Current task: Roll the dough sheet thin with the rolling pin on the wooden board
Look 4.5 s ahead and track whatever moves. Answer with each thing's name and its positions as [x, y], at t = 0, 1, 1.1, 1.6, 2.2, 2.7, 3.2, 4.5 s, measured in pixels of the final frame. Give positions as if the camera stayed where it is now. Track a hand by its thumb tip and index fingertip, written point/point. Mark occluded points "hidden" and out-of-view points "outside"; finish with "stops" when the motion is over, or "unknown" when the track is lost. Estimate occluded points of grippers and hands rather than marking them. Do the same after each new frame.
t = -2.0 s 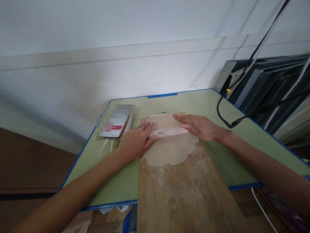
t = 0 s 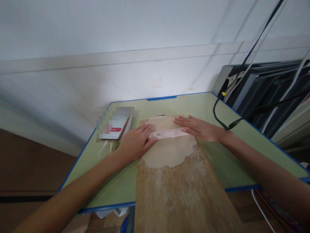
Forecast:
wooden rolling pin: [168, 134] [167, 138] [167, 135] [167, 137] [168, 135] [168, 138] [168, 136] [170, 153]
left hand: [156, 138]/[153, 127] [157, 141]/[154, 131] [155, 138]/[154, 130] [155, 139]/[152, 134] [155, 137]/[153, 130] [157, 143]/[154, 132] [155, 137]/[153, 130] [161, 163]/[154, 150]
right hand: [181, 131]/[171, 122] [183, 136]/[171, 126] [182, 134]/[171, 123] [184, 138]/[172, 125] [183, 134]/[172, 123] [182, 138]/[171, 128] [183, 131]/[172, 120] [189, 155]/[176, 139]

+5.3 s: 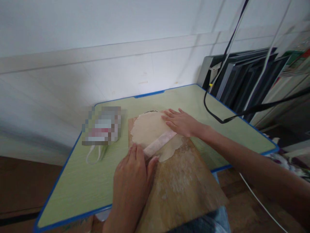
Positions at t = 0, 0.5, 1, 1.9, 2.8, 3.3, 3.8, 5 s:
wooden rolling pin: [159, 143] [161, 149] [155, 141] [162, 151] [163, 145] [162, 133] [162, 137] [161, 163]
left hand: [151, 156]/[142, 148] [152, 158]/[141, 149] [146, 155]/[139, 144] [155, 163]/[143, 147] [153, 150]/[151, 132] [158, 106]/[158, 110] [156, 119]/[154, 114] [150, 174]/[148, 150]
right hand: [166, 123]/[161, 117] [178, 134]/[172, 123] unknown

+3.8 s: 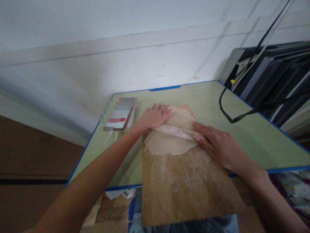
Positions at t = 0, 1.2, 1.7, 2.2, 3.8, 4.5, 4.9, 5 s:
wooden rolling pin: [174, 131] [174, 156] [170, 154] [169, 154] [166, 173] [164, 196] [165, 183] [169, 164]
flat dough sheet: [171, 135] [171, 135] [171, 135] hidden [185, 74] [175, 140] [175, 139] [177, 143]
left hand: [170, 112]/[168, 108] [163, 165]/[161, 142] [147, 113]/[147, 115] unknown
right hand: [195, 138]/[190, 127] [196, 160]/[191, 148] [195, 159]/[190, 149] [195, 159]/[190, 150] [198, 168]/[190, 160] [200, 182]/[192, 171] [204, 168]/[193, 156] [201, 154]/[192, 143]

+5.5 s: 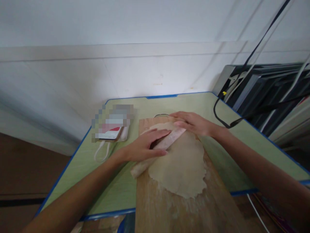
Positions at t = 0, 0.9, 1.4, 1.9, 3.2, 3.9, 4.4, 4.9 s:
wooden rolling pin: [160, 148] [168, 150] [182, 154] [177, 147] [174, 148] [173, 144] [171, 136] [173, 147]
left hand: [170, 153]/[172, 133] [171, 167]/[176, 136] [181, 180]/[189, 150] [177, 156]/[179, 140] [167, 146]/[166, 133] [170, 144]/[166, 132] [170, 126]/[168, 120] [172, 152]/[167, 136]
right hand: [174, 124]/[168, 118] [169, 124]/[165, 117] [185, 134]/[177, 127] [181, 130]/[174, 123] [184, 139]/[177, 130] [182, 136]/[175, 129] [177, 127]/[173, 121] [183, 149]/[176, 137]

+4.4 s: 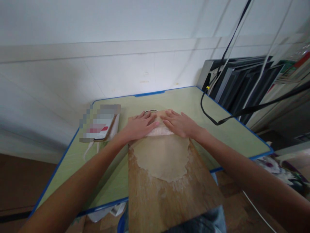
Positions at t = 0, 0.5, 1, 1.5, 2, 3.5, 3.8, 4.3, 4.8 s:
wooden rolling pin: [159, 131] [161, 141] [164, 165] [165, 152] [170, 175] [168, 168] [169, 171] [166, 162] [166, 178]
left hand: [158, 122]/[157, 116] [160, 145]/[155, 131] [165, 188]/[154, 161] [160, 154]/[151, 138] [167, 209]/[152, 165] [160, 172]/[150, 152] [159, 173]/[151, 154] [159, 162]/[151, 143] [161, 188]/[150, 162]
right hand: [164, 122]/[160, 117] [169, 140]/[164, 131] [187, 179]/[176, 160] [183, 150]/[177, 137] [199, 187]/[188, 164] [189, 172]/[181, 152] [188, 176]/[182, 155] [181, 163]/[178, 143] [188, 189]/[185, 160]

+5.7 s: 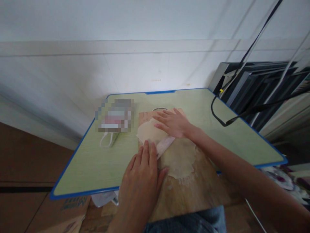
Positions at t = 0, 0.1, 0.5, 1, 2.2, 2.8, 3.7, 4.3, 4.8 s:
wooden rolling pin: [163, 146] [161, 145] [153, 143] [159, 145] [169, 157] [171, 154] [167, 153] [173, 151] [176, 138]
left hand: [161, 166]/[154, 145] [159, 166]/[152, 145] [152, 164]/[147, 143] [158, 172]/[154, 147] [175, 191]/[169, 160] [169, 178]/[166, 151] [160, 166]/[158, 146] [162, 154]/[163, 135] [173, 125]/[170, 118]
right hand: [154, 125]/[152, 117] [148, 122]/[147, 115] [137, 117]/[140, 116] [147, 123]/[146, 115] [184, 141]/[178, 128] [198, 156]/[187, 138] [185, 143]/[179, 127] [191, 156]/[189, 139] [191, 140]/[187, 131]

